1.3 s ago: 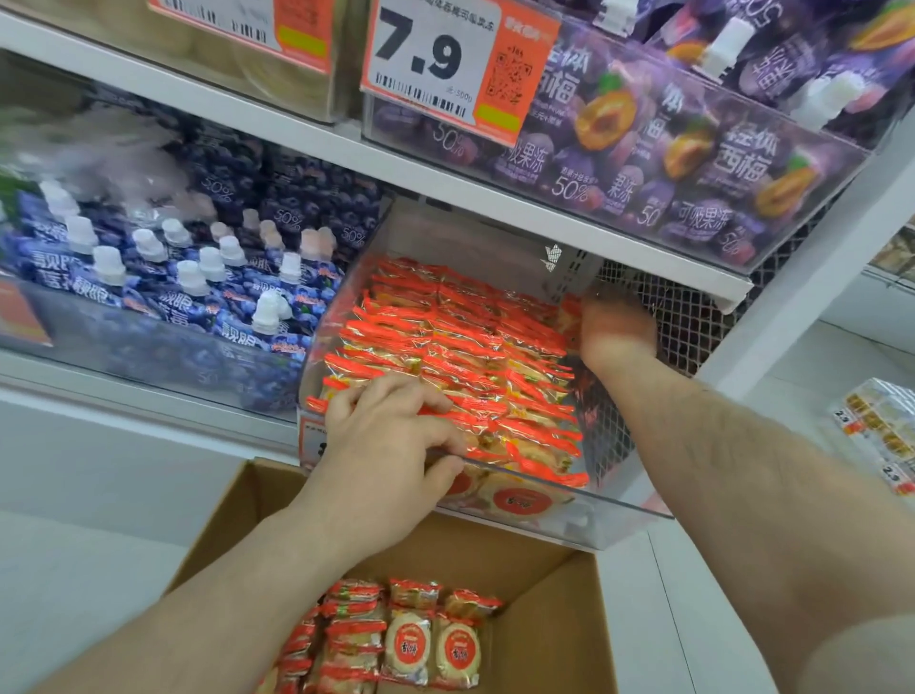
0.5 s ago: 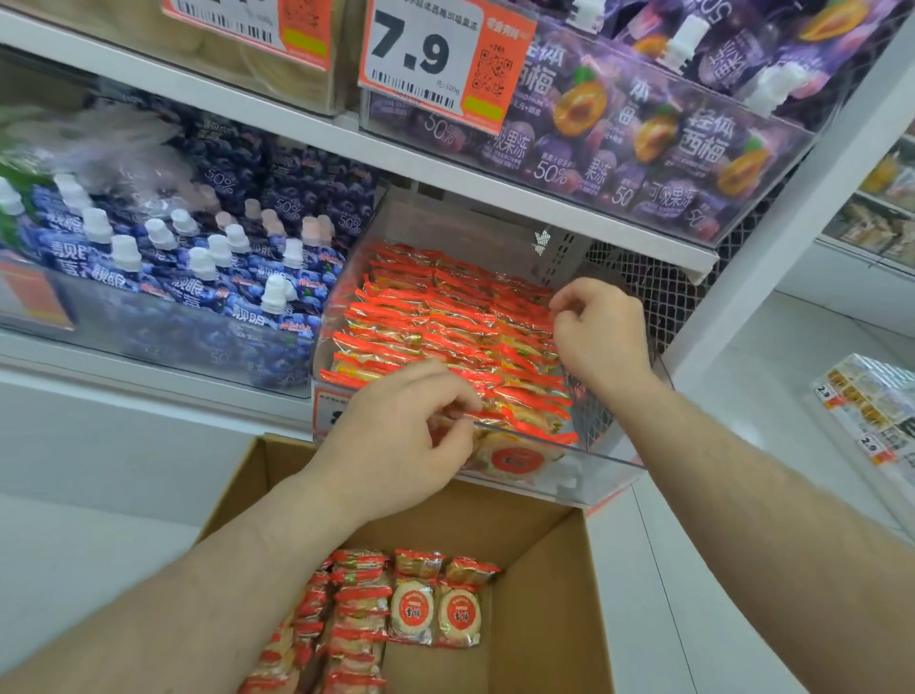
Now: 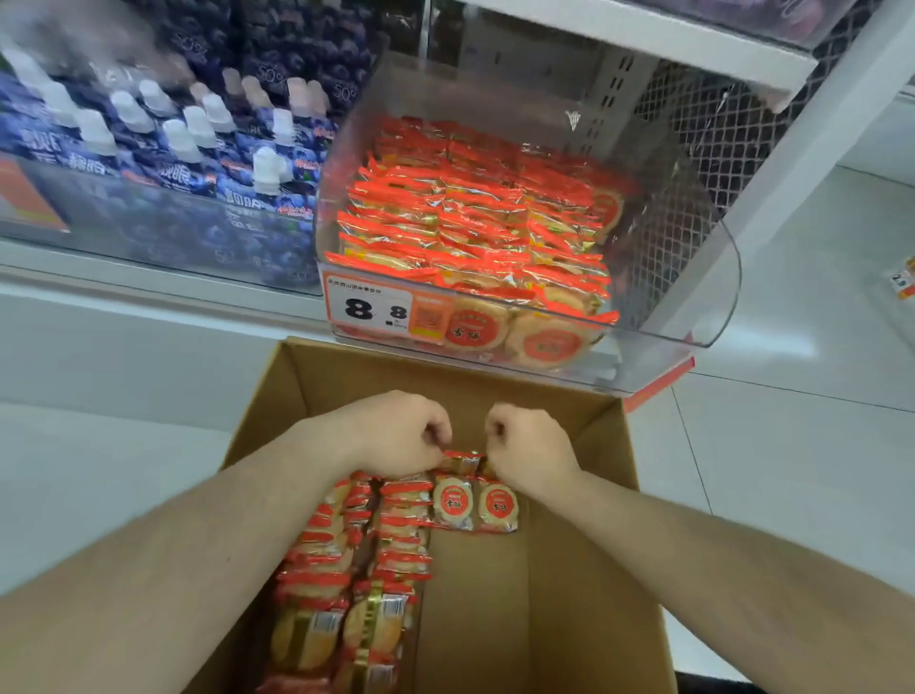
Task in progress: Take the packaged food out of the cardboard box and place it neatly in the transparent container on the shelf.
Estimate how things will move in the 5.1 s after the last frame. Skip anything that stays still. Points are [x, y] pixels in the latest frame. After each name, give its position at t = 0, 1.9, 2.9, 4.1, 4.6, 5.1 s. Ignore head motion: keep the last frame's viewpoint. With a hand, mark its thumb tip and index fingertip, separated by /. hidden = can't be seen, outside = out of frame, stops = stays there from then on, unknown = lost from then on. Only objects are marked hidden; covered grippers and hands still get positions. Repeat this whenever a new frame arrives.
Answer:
red-wrapped rice cracker packs: [497, 505] [412, 428] [484, 436] [670, 209] [628, 176] [612, 184]
left hand: [440, 451]/[453, 446] [403, 442]/[401, 413] [430, 495]/[458, 429] [471, 339]/[494, 222] [464, 333]/[501, 248] [445, 350]/[490, 288]
right hand: [500, 434]/[490, 438] [497, 530]/[509, 537] [492, 490]/[486, 462] [659, 252]/[681, 193] [663, 179]/[656, 168] [631, 203]/[616, 193]

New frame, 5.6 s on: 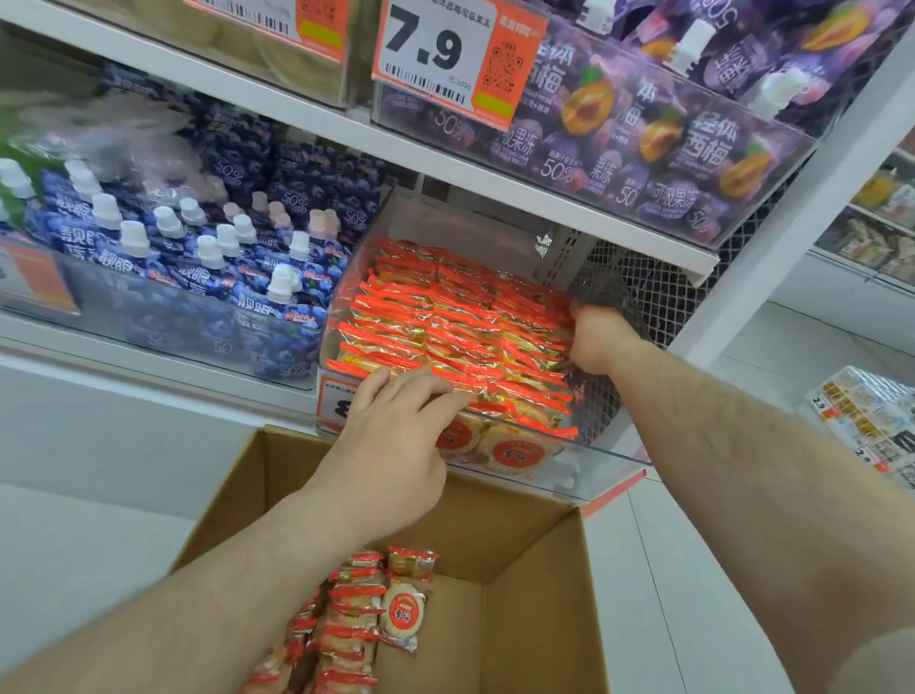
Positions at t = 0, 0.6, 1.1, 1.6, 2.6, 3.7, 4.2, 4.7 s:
red-wrapped rice cracker packs: [578, 315] [563, 349] [563, 349] [563, 349] hidden hidden hidden hidden
red-wrapped rice cracker packs: [403, 611] [403, 611] [400, 611] [424, 597] [342, 559] [480, 543] [477, 528] [543, 433]
left hand: [427, 446]/[473, 393] [390, 541]/[417, 520] [356, 545]/[373, 528] [353, 572]/[371, 541] [326, 578]/[363, 515] [443, 601]/[476, 444] [474, 562]/[466, 401] [469, 483]/[502, 360]
right hand: [582, 339]/[571, 321] [447, 480]/[447, 489] [420, 546]/[425, 563] [425, 624]/[421, 615] [388, 619]/[413, 611] [497, 586]/[506, 521] [487, 545]/[528, 472] [531, 470]/[554, 424]

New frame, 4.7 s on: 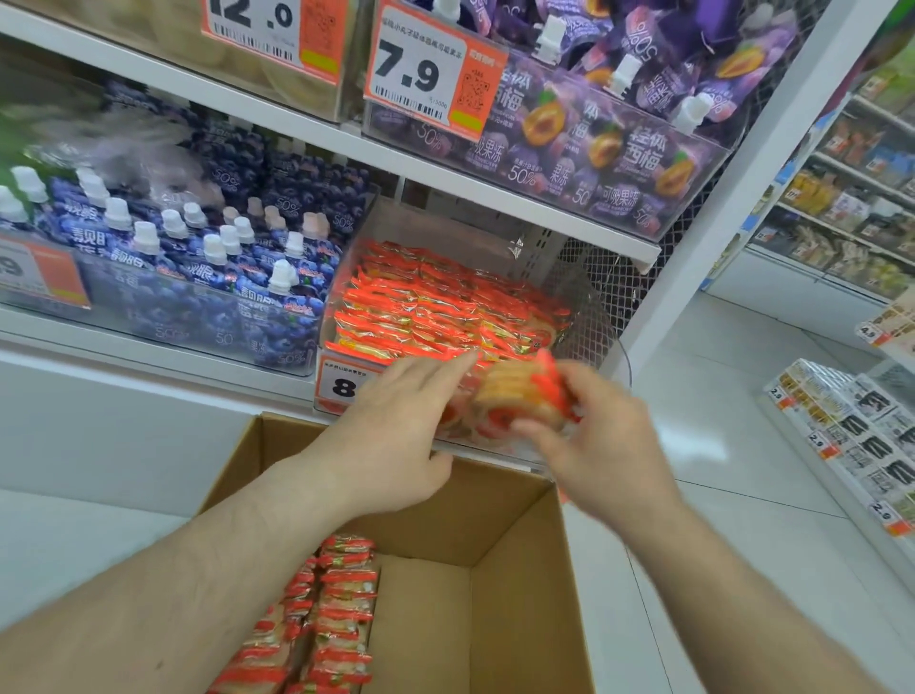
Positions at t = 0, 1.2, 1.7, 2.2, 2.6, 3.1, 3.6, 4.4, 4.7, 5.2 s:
red-wrapped rice cracker packs: [518, 398] [543, 332] [543, 341] [542, 350] stops
red-wrapped rice cracker packs: hidden hidden hidden [346, 535] [346, 525] [296, 488] [311, 483] [377, 542] [399, 547] [440, 553]
left hand: [455, 442]/[481, 334] [412, 450]/[454, 379] [404, 452]/[429, 447] [317, 515]/[332, 500] [309, 508]/[328, 492] [303, 513]/[312, 443] [296, 531]/[316, 469] [363, 572]/[392, 474] [403, 533]/[413, 454] [414, 524]/[454, 396]
right hand: [508, 427]/[527, 388] [558, 339]/[552, 337] [523, 318]/[517, 316] [377, 544]/[378, 525] [374, 560]/[364, 554] [366, 530]/[355, 512] [360, 569]/[353, 561] [431, 554]/[431, 557] [425, 554]/[423, 552] [427, 538]/[458, 435]

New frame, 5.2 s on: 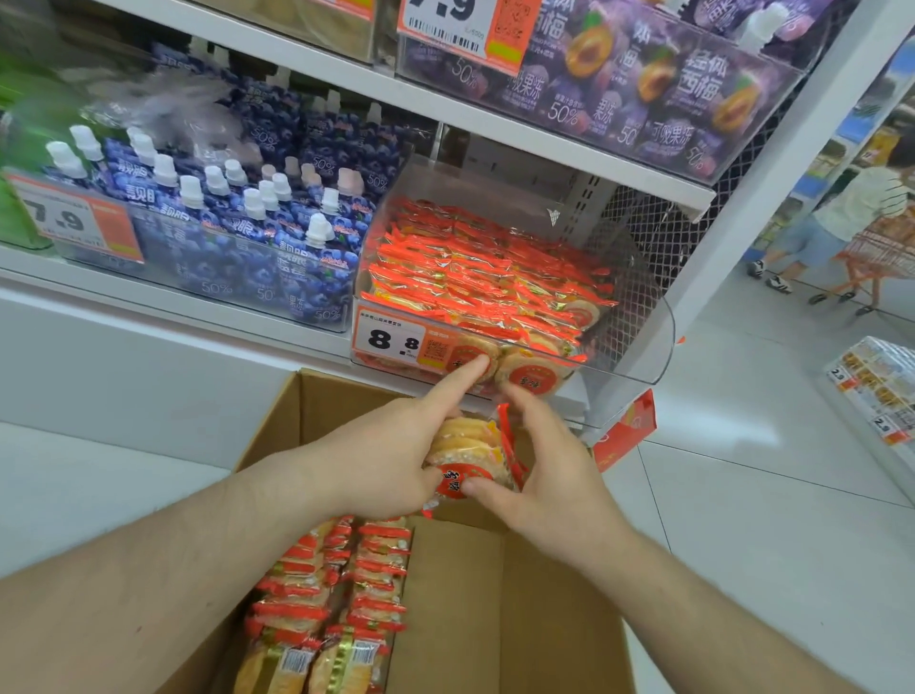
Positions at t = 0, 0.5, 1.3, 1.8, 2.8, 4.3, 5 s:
red-wrapped rice cracker packs: [469, 456] [615, 314] [576, 294] hidden hidden [584, 327] [584, 327]
red-wrapped rice cracker packs: [382, 514] [382, 514] [382, 514] [382, 514] [384, 516] [424, 497] [446, 474]
left hand: [445, 470]/[485, 343] [467, 401]/[507, 323] [449, 402]/[492, 345] [450, 387]/[486, 358] [340, 487]/[364, 464] [327, 521]/[360, 439] [446, 511]/[459, 414]
right hand: [457, 483]/[489, 386] [632, 343]/[641, 301] [590, 317]/[578, 285] [600, 279]/[591, 253] [393, 534]/[389, 529] [450, 520]/[457, 518] [461, 516]/[477, 520]

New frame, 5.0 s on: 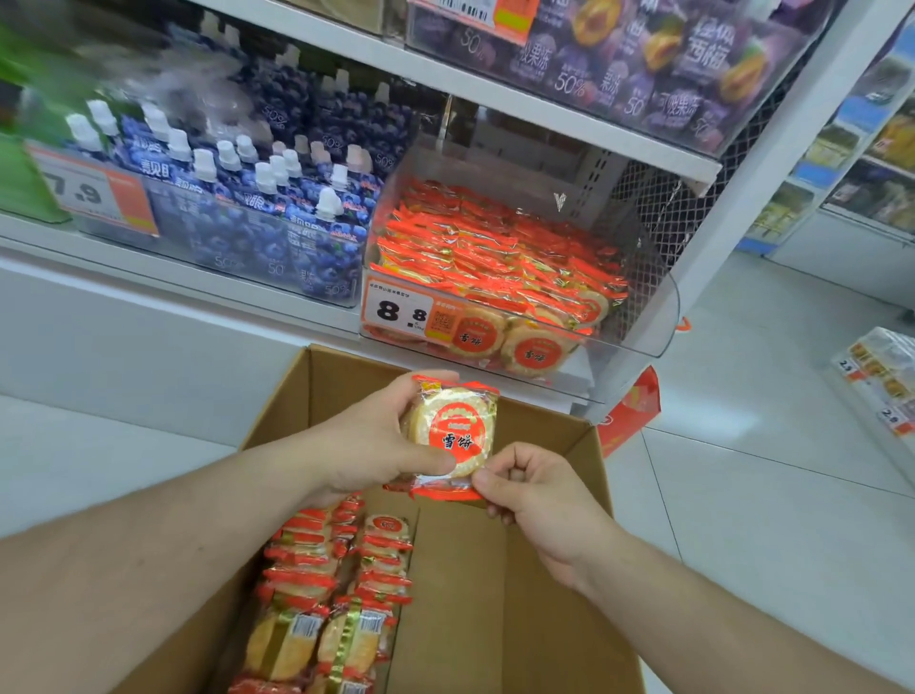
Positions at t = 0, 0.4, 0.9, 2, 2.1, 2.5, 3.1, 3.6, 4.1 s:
red-wrapped rice cracker packs: [453, 435] [480, 445] [617, 294] [594, 293] [593, 292] [594, 303] [595, 319] stops
red-wrapped rice cracker packs: [386, 528] [386, 528] [386, 528] [386, 528] [386, 528] [386, 528] [384, 525] [391, 461] [364, 445]
left hand: [453, 472]/[466, 380] [470, 464]/[519, 339] [482, 391]/[525, 284] [467, 378]/[502, 323] [470, 378]/[503, 322] [456, 382]/[491, 348] [355, 462]/[374, 440] [380, 438]/[355, 405] [360, 460]/[365, 418]
right hand: [468, 480]/[483, 482] [482, 463]/[510, 363] [615, 321]/[628, 275] [586, 320]/[592, 295] [588, 320]/[593, 299] [594, 263]/[588, 233] [390, 541]/[394, 531] [416, 491]/[417, 479] [401, 484]/[389, 466]

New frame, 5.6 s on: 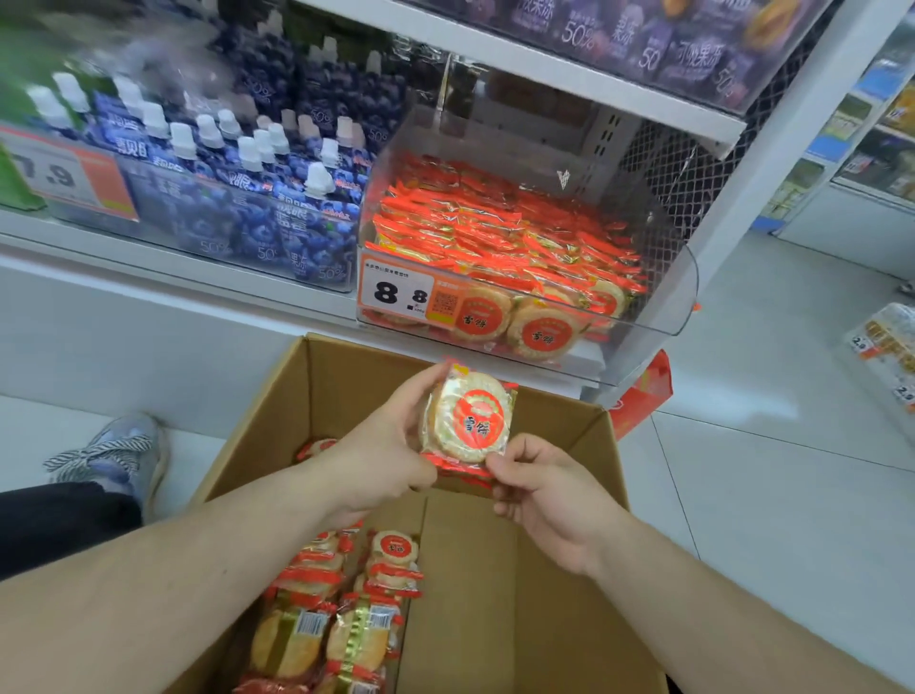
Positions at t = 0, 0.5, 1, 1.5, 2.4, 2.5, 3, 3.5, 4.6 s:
red-wrapped rice cracker packs: [470, 419] [476, 416] [655, 288] [622, 273] [605, 298] [605, 302] [602, 319] [595, 333] [595, 333]
red-wrapped rice cracker packs: [393, 548] [393, 548] [393, 548] [393, 548] [393, 548] [393, 548] [393, 548] [393, 548] [365, 468]
left hand: [431, 484]/[459, 367] [473, 451]/[487, 315] [502, 392]/[531, 300] [465, 379]/[515, 294] [469, 378]/[504, 327] [468, 380]/[503, 328] [484, 384]/[520, 332] [401, 455]/[424, 416] [366, 470]/[370, 415]
right hand: [477, 461]/[509, 468] [484, 439]/[524, 373] [640, 321]/[656, 266] [626, 281]/[625, 242] [605, 308]/[610, 293] [598, 309]/[607, 283] [608, 302]/[614, 303] [440, 443]/[433, 440] [366, 479]/[353, 476]

